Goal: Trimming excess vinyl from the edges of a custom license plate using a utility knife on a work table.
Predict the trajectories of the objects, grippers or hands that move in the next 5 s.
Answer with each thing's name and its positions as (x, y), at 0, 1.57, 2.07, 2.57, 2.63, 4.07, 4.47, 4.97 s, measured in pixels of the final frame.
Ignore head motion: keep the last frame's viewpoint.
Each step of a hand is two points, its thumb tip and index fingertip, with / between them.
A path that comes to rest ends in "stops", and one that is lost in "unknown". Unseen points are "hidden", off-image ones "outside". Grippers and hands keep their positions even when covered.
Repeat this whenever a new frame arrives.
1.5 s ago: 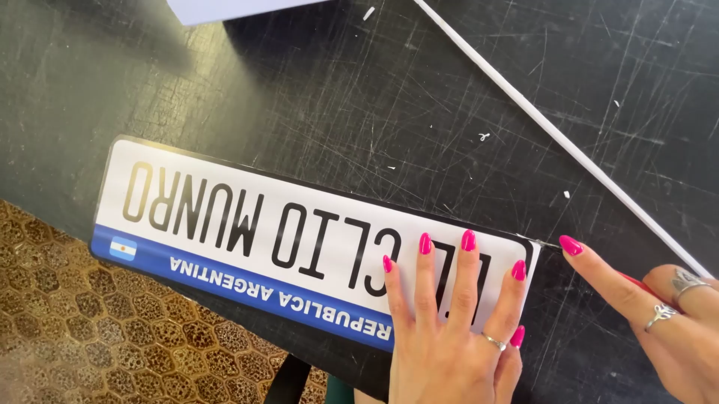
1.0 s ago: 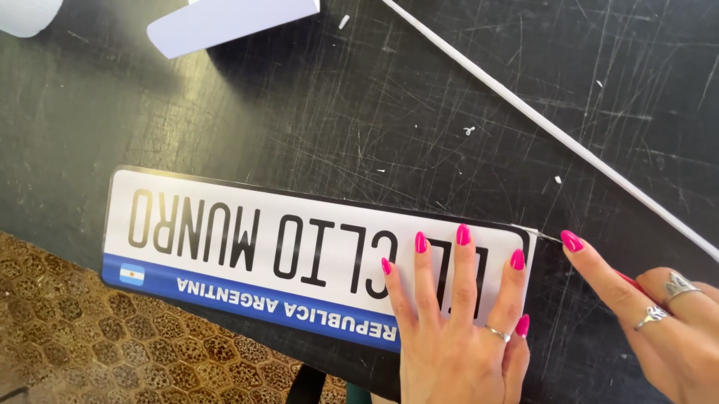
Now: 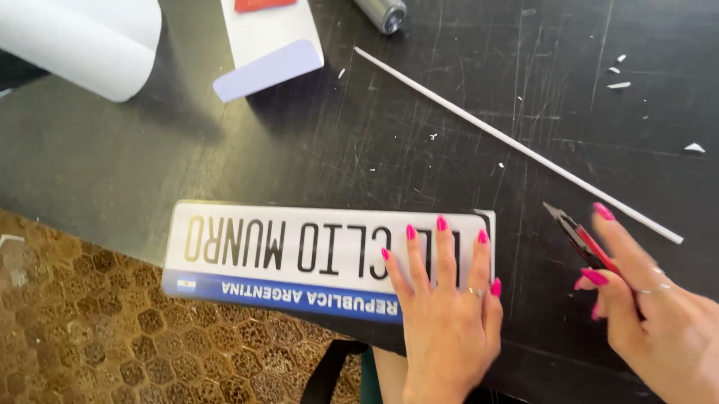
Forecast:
custom Argentina license plate: (328, 265) hidden hidden (367, 297) (363, 312) (328, 299) stops
red utility knife: (590, 247) hidden hidden (499, 170) (494, 181) (551, 217) (535, 216) (553, 212)

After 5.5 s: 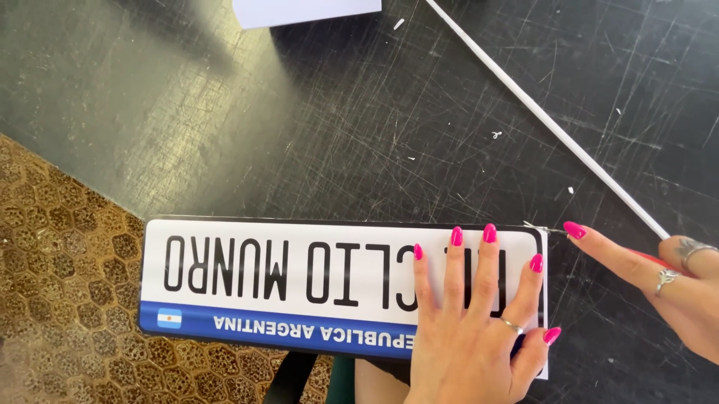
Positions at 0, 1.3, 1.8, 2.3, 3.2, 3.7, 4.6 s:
custom Argentina license plate: (343, 292) (343, 287) (344, 287) (349, 289) (356, 300) (343, 351) (363, 359)
red utility knife: (638, 255) (621, 249) (638, 253) (632, 259) (618, 273) (652, 325) (575, 304)
left hand: (549, 329)/(537, 260) (549, 325)/(535, 255) (549, 322)/(535, 253) (548, 322)/(540, 254) (568, 341)/(560, 274) (442, 370)/(391, 331) (403, 399)/(413, 379)
right hand: (655, 251)/(580, 227) (668, 245)/(597, 199) (692, 233)/(601, 226) unknown

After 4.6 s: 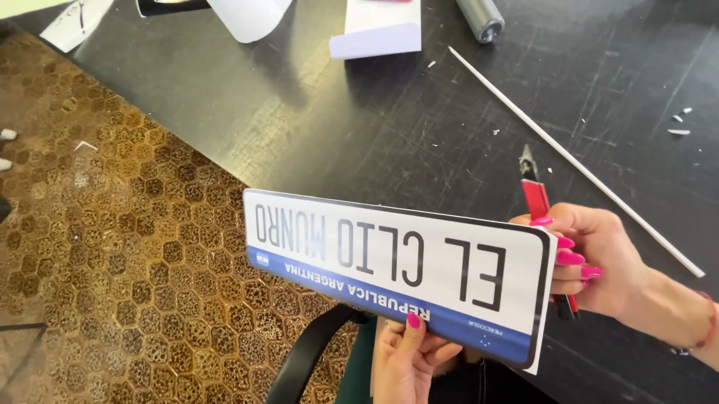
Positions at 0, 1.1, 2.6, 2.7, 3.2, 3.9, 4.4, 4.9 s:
custom Argentina license plate: (388, 272) (356, 217) (363, 204) (363, 204) (360, 212) (370, 233) (376, 228) (374, 235)
red utility knife: (541, 219) (584, 199) (561, 229) (564, 232) (580, 218) (551, 241) (535, 222) (570, 147)
white triangular vinyl scrap: hidden hidden hidden hidden hidden hidden (542, 269) (544, 192)
left hand: (415, 313)/(424, 308) (388, 267)/(397, 289) (491, 259)/(486, 215) (490, 259)/(486, 215) (494, 270)/(486, 226) (527, 340)/(505, 286) (528, 329)/(516, 301) (525, 338)/(515, 311)
right hand: (542, 229)/(550, 234) (596, 207)/(568, 205) (586, 241)/(536, 214) (589, 249)/(538, 219) (608, 252)/(577, 210) (520, 257)/(526, 280) (523, 255)/(555, 269) (568, 155)/(554, 146)

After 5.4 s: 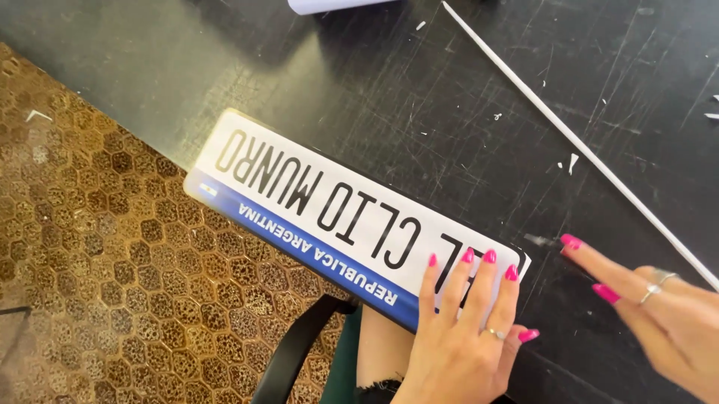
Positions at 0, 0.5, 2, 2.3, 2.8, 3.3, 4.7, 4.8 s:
custom Argentina license plate: (351, 236) (353, 230) (353, 256) (354, 250) (361, 230) (353, 224) (360, 227) (360, 227)
red utility knife: (601, 265) (578, 276) (694, 198) (524, 153) (588, 98) (562, 178) hidden hidden
left hand: (524, 324)/(515, 279) (509, 314)/(512, 264) (453, 207)/(403, 194) (453, 275)/(443, 195) (471, 245)/(456, 183) (487, 245)/(493, 192) (501, 218)/(493, 182) (500, 217)/(493, 183)
right hand: (614, 289)/(574, 240) (613, 287)/(560, 249) (704, 224)/(670, 199) (532, 142)/(516, 161) (596, 108)/(585, 109) (593, 199)/(537, 167) unknown

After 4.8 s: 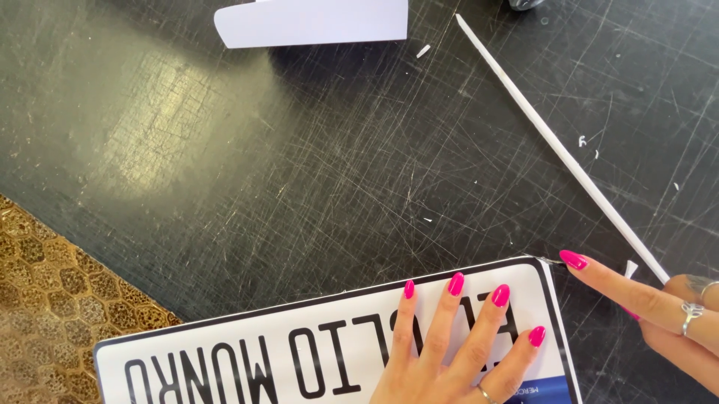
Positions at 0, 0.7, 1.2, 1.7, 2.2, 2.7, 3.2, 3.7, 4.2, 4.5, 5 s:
custom Argentina license plate: (343, 365) (340, 370) (336, 372) (333, 371) (335, 368) (348, 384) outside outside outside outside outside
red utility knife: hidden (602, 295) (606, 300) (606, 307) (609, 307) (608, 323) outside (610, 385) (626, 397) (658, 194) (634, 324)
left hand: (537, 352)/(537, 329) outside/(538, 331) outside/(542, 336) outside/(539, 337) outside/(542, 341) outside/(560, 356) outside outside outside outside outside/(569, 386)

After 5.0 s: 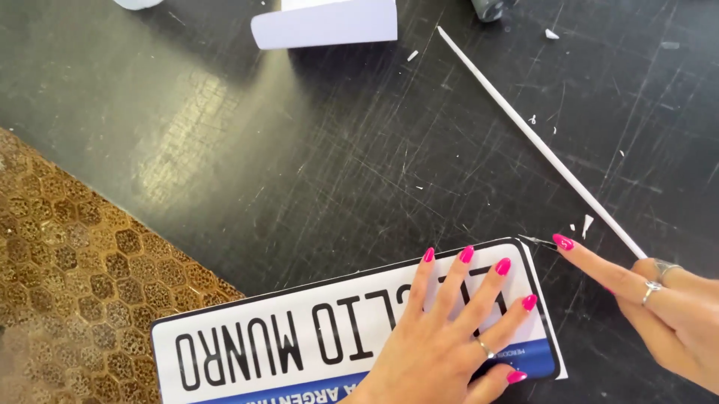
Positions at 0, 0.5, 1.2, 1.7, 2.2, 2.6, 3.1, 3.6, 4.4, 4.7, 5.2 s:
custom Argentina license plate: (357, 339) (366, 327) (356, 316) (349, 311) (344, 306) (345, 305) (346, 310) stops
red utility knife: (590, 264) (583, 258) (632, 227) (551, 250) (548, 239) (543, 236) (526, 230) (524, 235) (523, 233) (523, 234) (530, 247)
left hand: (514, 367)/(529, 303) (529, 361)/(531, 290) (510, 323)/(509, 251) (493, 307)/(490, 239) (491, 297)/(485, 234) (494, 300)/(485, 234) (497, 308)/(486, 234) (497, 322)/(480, 234) (502, 320)/(482, 233) stops
right hand: (623, 283)/(566, 238) (619, 278)/(557, 237) (660, 280)/(638, 204) (568, 258)/(539, 209) (568, 250)/(531, 203) (562, 247)/(525, 200) (566, 249)/(526, 198) (561, 249)/(527, 210) (552, 260)/(526, 211) (554, 264)/(527, 213) (558, 278)/(536, 221)

